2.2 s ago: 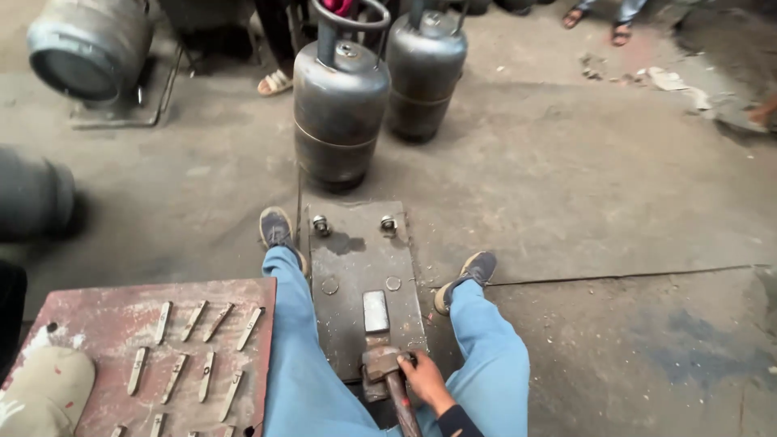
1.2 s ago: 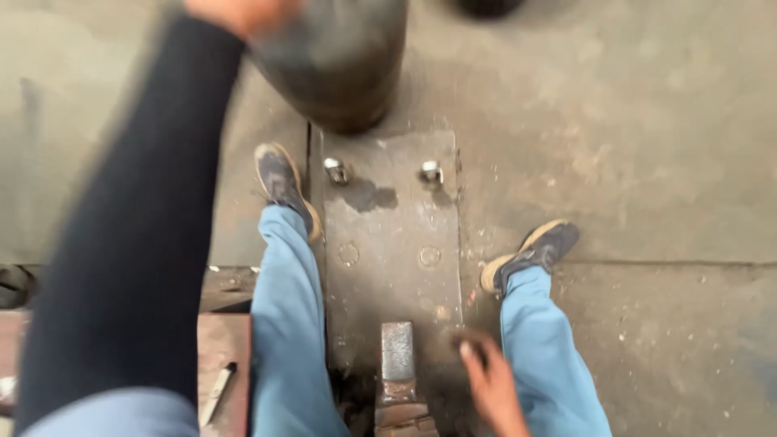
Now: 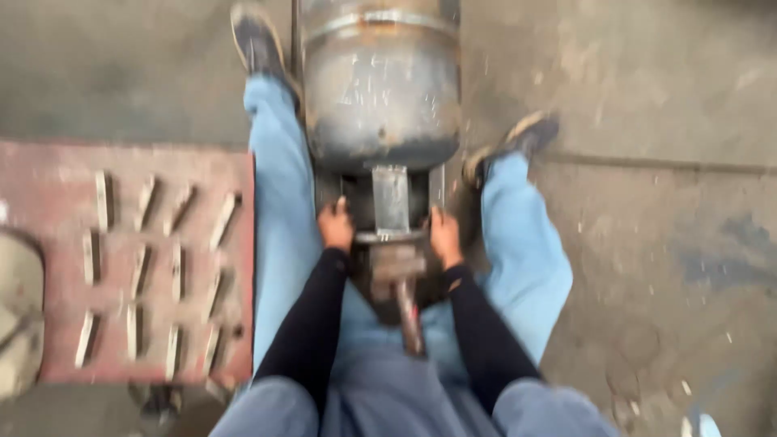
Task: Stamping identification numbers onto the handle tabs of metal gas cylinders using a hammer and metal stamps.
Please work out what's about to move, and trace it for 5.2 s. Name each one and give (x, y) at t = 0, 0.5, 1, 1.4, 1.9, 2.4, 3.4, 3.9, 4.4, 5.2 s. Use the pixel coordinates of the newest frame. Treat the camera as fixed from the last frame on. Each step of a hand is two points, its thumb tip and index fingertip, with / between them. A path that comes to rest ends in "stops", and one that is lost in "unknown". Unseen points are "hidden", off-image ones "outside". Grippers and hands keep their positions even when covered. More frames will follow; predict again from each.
gray gas cylinder with chalk number: (381, 87) (365, 112) (365, 112) (365, 112) (365, 112) (365, 112) (365, 112) (386, 102) (382, 96) (376, 97)
hammer: (399, 273) (405, 256) (423, 251) (671, 261) (417, 258) (418, 267) (387, 272) stops
metal stamp: (211, 350) (213, 322) (383, 195) (398, 204) (217, 317) (218, 358) stops
metal stamp: (172, 352) (172, 352) (172, 352) (172, 352) (172, 352) (334, 247) (178, 340) (176, 364) stops
left hand: (338, 193)/(341, 198) (213, 340)/(204, 328) (388, 209)/(383, 195) (384, 210)/(389, 199) (225, 321)/(214, 304) (341, 256)/(335, 240) (180, 347)/(160, 327) (338, 198)/(341, 201) (340, 196)/(341, 194) (333, 206)/(341, 213)
right hand: (433, 204)/(428, 214) (401, 267)/(397, 271) (418, 267)/(423, 267) (448, 252)/(455, 256) (408, 274)/(422, 262) (412, 286)/(422, 277) (385, 286)/(403, 294) (408, 184)/(408, 192) (434, 194)/(420, 199) (437, 215)/(432, 221)

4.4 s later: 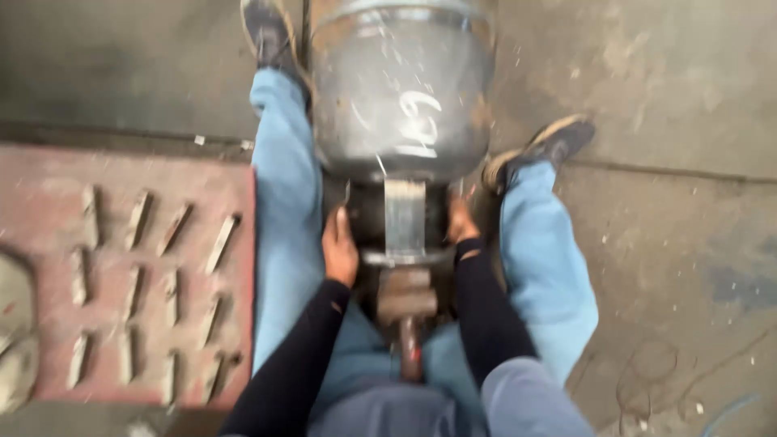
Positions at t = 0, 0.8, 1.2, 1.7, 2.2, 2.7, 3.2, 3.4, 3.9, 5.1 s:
gray gas cylinder with chalk number: (403, 91) (397, 92) (394, 115) (425, 142) stops
hammer: (408, 311) (408, 311) (408, 311) (428, 328) (453, 306) (461, 310) outside (466, 328) (456, 326) (480, 280)
metal stamp: (221, 243) (221, 243) (221, 243) (221, 243) (394, 253) (438, 240) (433, 255) (406, 248) (241, 285) (241, 285)
metal stamp: (174, 228) (174, 228) (174, 228) (174, 228) (174, 228) (174, 228) (174, 228) (174, 228) (206, 257) (439, 253)
left hand: (352, 214)/(354, 207) (345, 213)/(354, 218) (346, 220)/(358, 231) (240, 283)/(220, 271) (407, 263)/(398, 248) (438, 244)/(439, 232) (416, 264)/(430, 244) (388, 264)/(396, 243) (212, 273)/(199, 256) (426, 264)/(437, 245)
right hand: (457, 192)/(440, 194) (460, 223)/(454, 227) (459, 236)/(443, 236) (437, 335)/(437, 333) (443, 315)/(458, 300) (445, 320)/(459, 303) (550, 434)/(529, 389) (456, 327)/(469, 315) (448, 333)/(463, 321) (472, 312)/(488, 307)

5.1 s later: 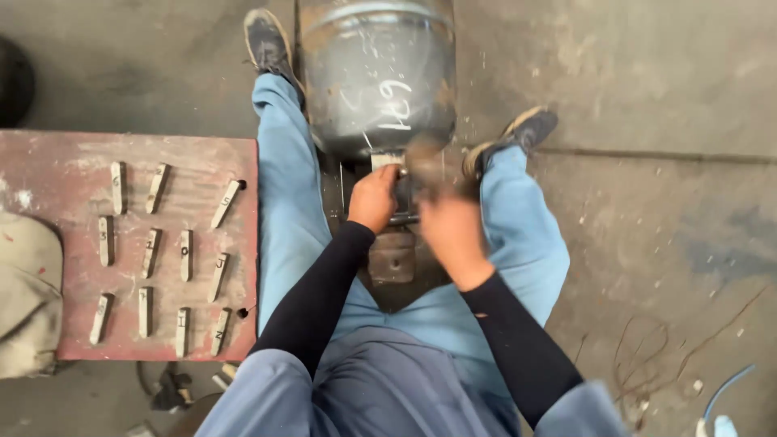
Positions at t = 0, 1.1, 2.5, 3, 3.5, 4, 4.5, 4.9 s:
hammer: (425, 168) (411, 237) (426, 233) (414, 239) (411, 237) (434, 170) (440, 234) (429, 234)
metal stamp: (399, 172) (197, 189) stops
metal stamp: (158, 191) (389, 163) (177, 163) (166, 180) stops
metal stamp: (118, 188) (118, 188) (133, 156) (363, 177) (401, 168) (396, 180) (116, 188) (111, 186)
metal stamp: (146, 312) (146, 312) (146, 312) (146, 312) (146, 312) (146, 312) (146, 312) (168, 291)
left hand: (391, 188)/(398, 168) (393, 170)/(389, 157) (164, 173)/(150, 159) (363, 181)/(361, 170) (400, 176)/(400, 164) (391, 187)/(396, 177) (114, 204)/(96, 183) (204, 290)/(193, 277)
right hand: (428, 212)/(443, 211) (412, 254)/(427, 249) (418, 252)/(433, 245) (413, 257)/(428, 251) (414, 256)/(428, 250) (435, 216)/(447, 215) (438, 252)/(453, 240) (422, 254)/(437, 244)

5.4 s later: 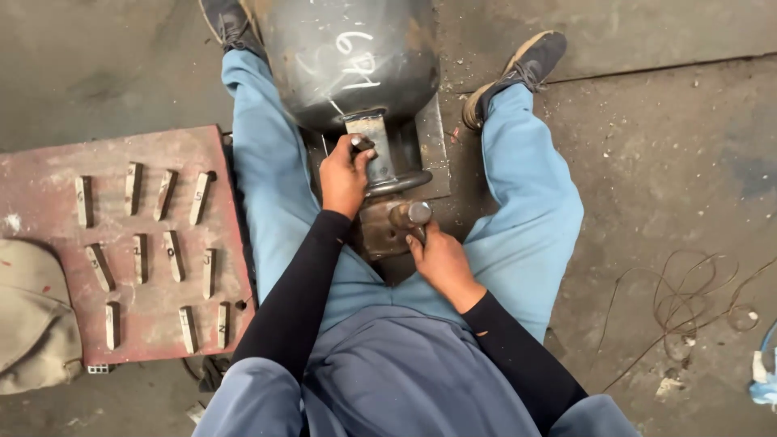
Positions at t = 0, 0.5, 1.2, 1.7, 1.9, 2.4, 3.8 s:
hammer: (412, 217) (415, 194) (395, 220) (405, 226) (410, 225) (442, 196) (419, 219)
metal stamp: (362, 144) (378, 163) (163, 296) (156, 324) stops
metal stamp: (140, 257) (140, 257) (140, 257) (281, 210) (366, 157) (386, 163) (139, 245)
metal stamp: (209, 273) (209, 273) (209, 273) (209, 273) (209, 273) (209, 273) (374, 187)
left hand: (370, 149)/(362, 138) (373, 166)/(373, 153) (144, 311)/(129, 293) (289, 210)/(279, 195) (374, 166)/(367, 154) (377, 173)/(382, 155) (379, 193)/(378, 178)
right hand: (409, 237)/(425, 227) (419, 224)/(429, 216) (405, 232)/(423, 221) (407, 246)/(422, 240) (410, 245)/(424, 238) (436, 231)/(444, 228) (418, 242)/(433, 234)

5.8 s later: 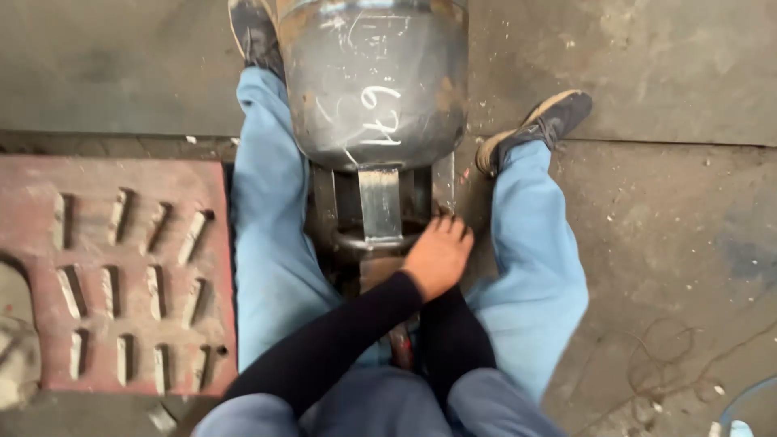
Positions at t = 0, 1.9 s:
gray gas cylinder with chalk number: (374, 85) outside
left hand: (460, 257)/(466, 233) outside
right hand: (449, 231)/(451, 220) (483, 213)/(489, 205)

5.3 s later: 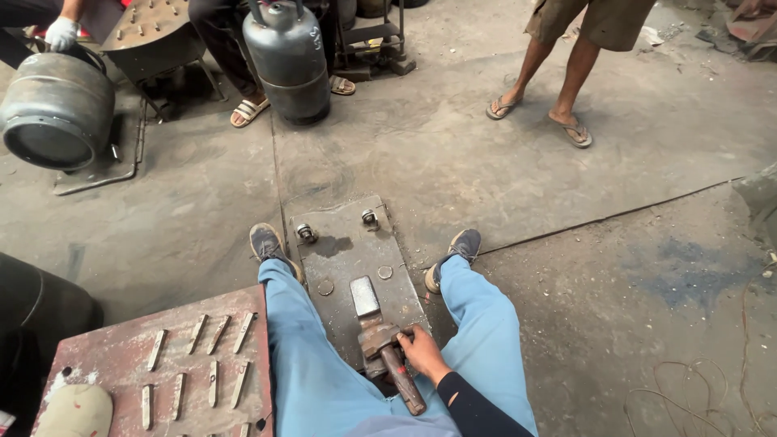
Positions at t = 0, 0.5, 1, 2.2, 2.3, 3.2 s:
gray gas cylinder: (288, 61) (288, 61) (288, 61) (301, 156) (312, 190) (323, 226)
hammer: (385, 346) (385, 343) (380, 321) (359, 311) stops
right hand: (399, 334)/(406, 331) (390, 349)/(401, 349) (384, 331)/(394, 325) (245, 121)/(250, 106) (241, 166)/(255, 161) (364, 264)/(373, 272)

